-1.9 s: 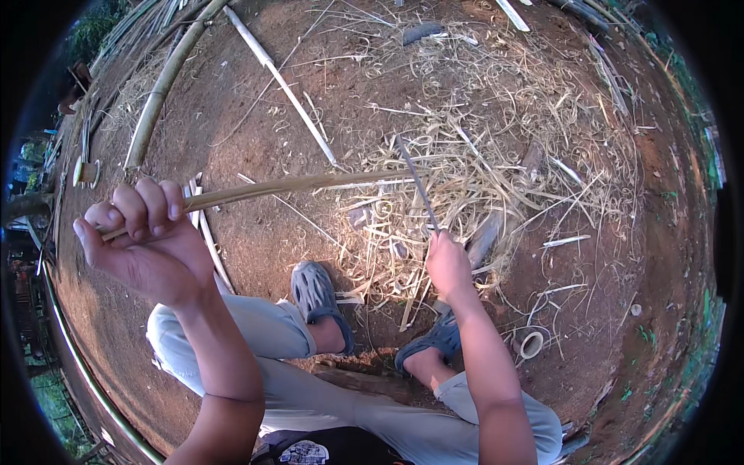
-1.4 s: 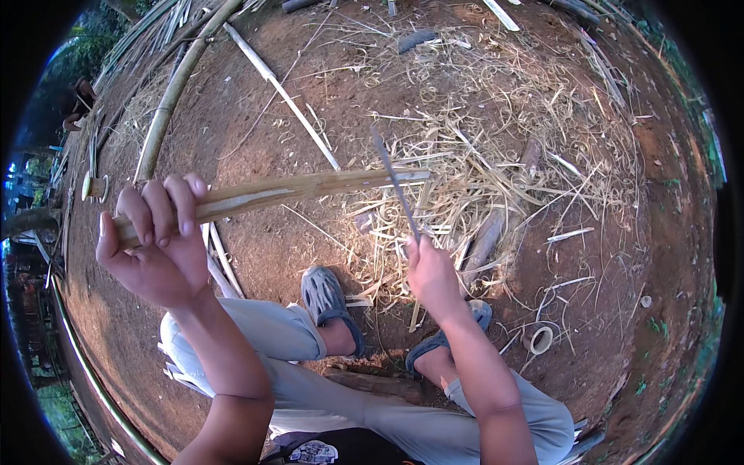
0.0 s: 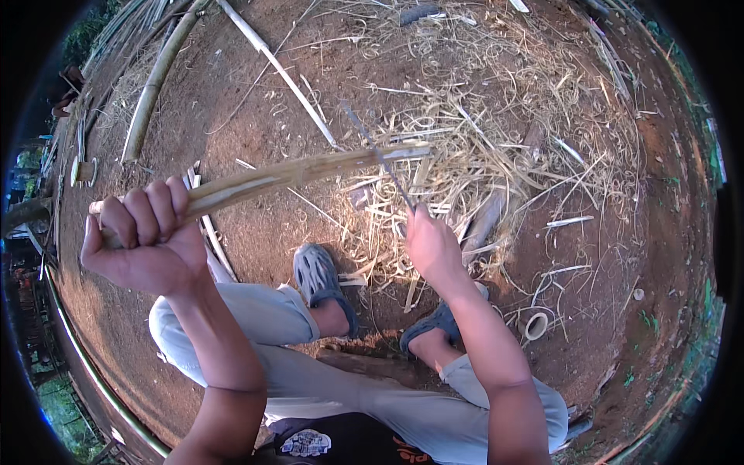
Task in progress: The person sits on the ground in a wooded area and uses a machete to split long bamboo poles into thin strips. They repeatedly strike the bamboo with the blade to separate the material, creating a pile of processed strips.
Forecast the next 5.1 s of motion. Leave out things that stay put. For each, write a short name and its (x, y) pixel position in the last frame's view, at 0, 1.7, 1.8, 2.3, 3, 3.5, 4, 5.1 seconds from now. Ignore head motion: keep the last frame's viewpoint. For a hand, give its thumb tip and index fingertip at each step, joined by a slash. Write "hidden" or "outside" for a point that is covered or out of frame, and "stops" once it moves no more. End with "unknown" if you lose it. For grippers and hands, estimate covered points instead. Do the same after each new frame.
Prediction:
machete with curved wooden handle: (394, 180) (486, 216) (506, 219) (522, 214) (362, 269) (385, 259) (488, 148) (374, 247)
flat split bamboo strip: (277, 177) (298, 287) (328, 305) (382, 308) (378, 288) (396, 295) (450, 318) (380, 287)
left hand: (99, 225)/(137, 257) (113, 357)/(136, 369) (127, 402)/(127, 365) (340, 355)/(342, 341) (390, 322)/(387, 329) (398, 328)/(389, 342) (428, 358)/(412, 368) (394, 335)/(374, 329)
right hand: (416, 220)/(420, 227) (466, 204)/(466, 212) (487, 205)/(489, 210) (468, 238)/(478, 213) (426, 282)/(429, 276) (457, 252)/(459, 254) (517, 202)/(515, 201) (434, 269)/(438, 263)

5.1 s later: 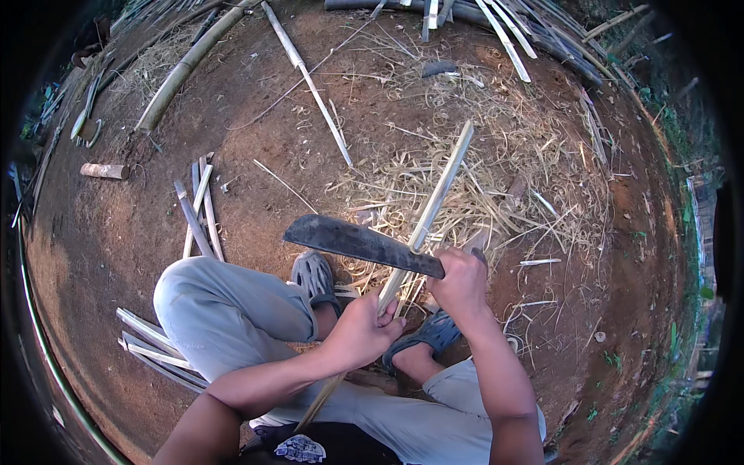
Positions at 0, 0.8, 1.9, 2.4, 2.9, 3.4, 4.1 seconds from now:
machete with curved wooden handle: (386, 251) (393, 268) (355, 308) (404, 260) (436, 220) (472, 215) (365, 283)
flat split bamboo strip: (395, 279) (404, 289) (393, 297) (393, 279) (383, 280) (396, 292) (390, 266)
left hand: (404, 321)/(387, 316) (403, 340)/(391, 331) (404, 330)/(403, 323) (409, 299)/(397, 309) (378, 261)/(402, 274) (387, 295)/(391, 308) (372, 276)/(385, 295)
right hand: (434, 273)/(438, 267) (459, 255)/(462, 254) (410, 320)/(413, 315) (454, 285)/(455, 282) (424, 268)/(431, 287) (434, 231)/(424, 236) (401, 306)/(408, 303)

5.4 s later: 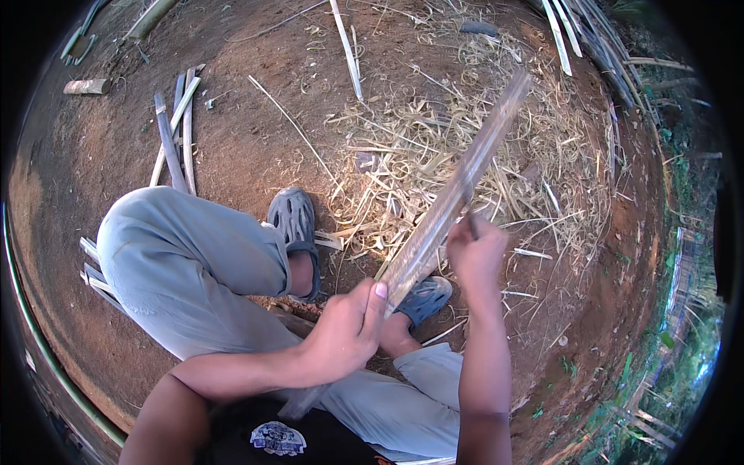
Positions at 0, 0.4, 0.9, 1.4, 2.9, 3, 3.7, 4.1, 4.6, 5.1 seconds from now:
machete with curved wooden handle: (467, 203) (374, 280) (569, 141) (622, 98) (422, 177) (426, 169) (396, 236) (488, 87) (602, 41) (364, 224)
flat split bamboo strip: (415, 256) (422, 235) (438, 260) (438, 238) (487, 146) (494, 138) (490, 149) (497, 164) (504, 176) (476, 146)
left hand: (385, 288)/(377, 307) (399, 298)/(382, 294) (406, 304)/(396, 292) (406, 319)/(375, 290) (453, 180)/(457, 219) (453, 174)/(457, 214) (447, 171)/(454, 222) (459, 204)/(448, 249) (454, 213)/(454, 257) (434, 146)/(432, 240)
right hand: (462, 228)/(465, 227) (429, 266)/(432, 267) (545, 169)/(549, 176) (578, 92)/(575, 103) (513, 162)/(518, 161) (517, 153)/(529, 151) (501, 193)/(503, 194) (561, 120)/(566, 120) (586, 80)/(588, 85) (458, 212)/(469, 216)

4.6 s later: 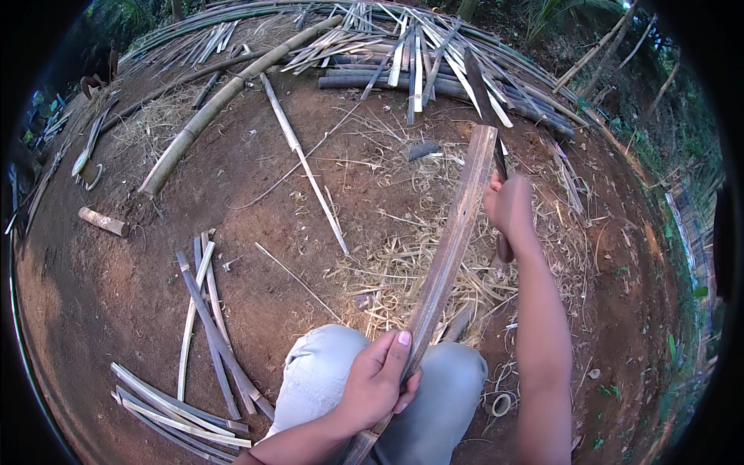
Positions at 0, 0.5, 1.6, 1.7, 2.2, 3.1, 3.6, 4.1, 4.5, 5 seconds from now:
machete with curved wooden handle: (495, 145) (364, 351) (400, 322) (388, 329) (427, 141) (485, 99) (349, 338) (390, 233) (378, 259) (420, 126)
flat split bamboo strip: (430, 305) (412, 293) (415, 303) (412, 304) (401, 313) (394, 290) (387, 282) (392, 288) (391, 294) (403, 295)
left hand: (406, 334)/(416, 356) (389, 302)/(401, 350) (396, 309)/(411, 340) (393, 310)/(410, 337) (381, 316)/(395, 357) (370, 317)/(381, 358) (402, 343)/(397, 349) (397, 341)/(389, 336) (402, 356)/(388, 351) (408, 346)/(396, 343)
right hand: (492, 187)/(495, 189) (418, 329)/(424, 330) (428, 325)/(433, 326) (422, 332)/(429, 334) (458, 186)/(463, 194) (486, 151)/(487, 156) (405, 313)/(409, 316) (442, 221)/(440, 223) (447, 223)/(447, 228) (455, 170)/(452, 174)

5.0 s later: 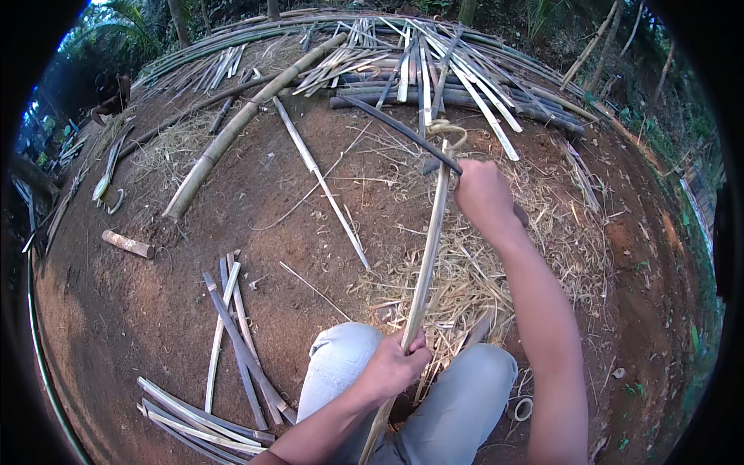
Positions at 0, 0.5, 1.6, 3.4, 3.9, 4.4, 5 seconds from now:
machete with curved wooden handle: (424, 143) (463, 172) (406, 255) (429, 280) (448, 283) (498, 248) (413, 321)
flat split bamboo strip: (417, 305) (407, 296) (418, 308) (384, 327) (347, 326) (454, 255) (455, 243)
left hand: (424, 353)/(412, 350) (425, 347)/(407, 347) (418, 327)/(426, 345) (269, 272)/(205, 232) (202, 325)/(203, 280) (411, 321)/(407, 335) (454, 341)/(448, 345)
right hand: (461, 182)/(458, 187) (476, 211)/(475, 212) (446, 278)/(446, 276) (422, 361)/(426, 339) (456, 334)/(458, 322) (513, 287)/(521, 291) (459, 313)/(463, 319)

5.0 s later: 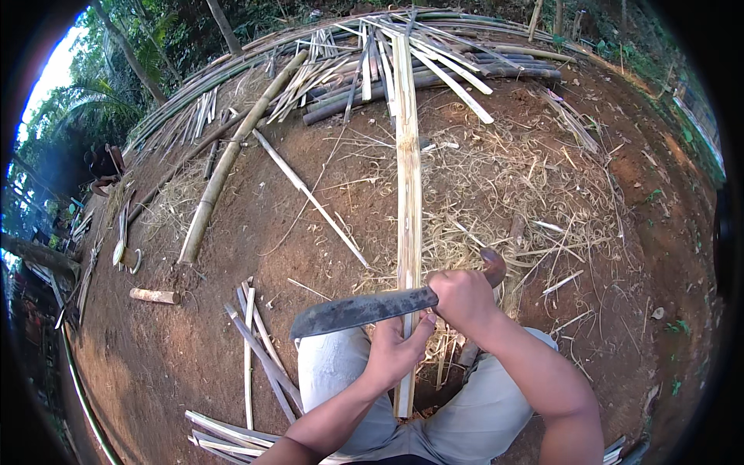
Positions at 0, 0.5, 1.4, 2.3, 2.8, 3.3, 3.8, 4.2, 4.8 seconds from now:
machete with curved wooden handle: (389, 305) (411, 248) (433, 237) (430, 244) (499, 176) (513, 201) (519, 198) (494, 191) (378, 304)
flat split bamboo strip: (409, 221) (408, 229) (426, 247) (413, 278) (400, 315) (431, 305) (427, 325) (419, 319) (391, 313)
left hand: (431, 317)/(425, 322) (423, 310)/(412, 311) (423, 331)/(412, 329) (408, 363)/(398, 365) (361, 426)/(352, 419) (357, 423)/(350, 416) (360, 432)/(355, 405) (427, 308)/(442, 317) (397, 304)/(400, 313)
right hand: (435, 288)/(441, 294) (457, 234)/(457, 240) (476, 241)/(472, 246) (473, 236)/(474, 244) (515, 206)/(517, 210) (509, 193)/(469, 209) (487, 198)/(467, 215) (473, 212)/(463, 241) (419, 281)/(423, 285)

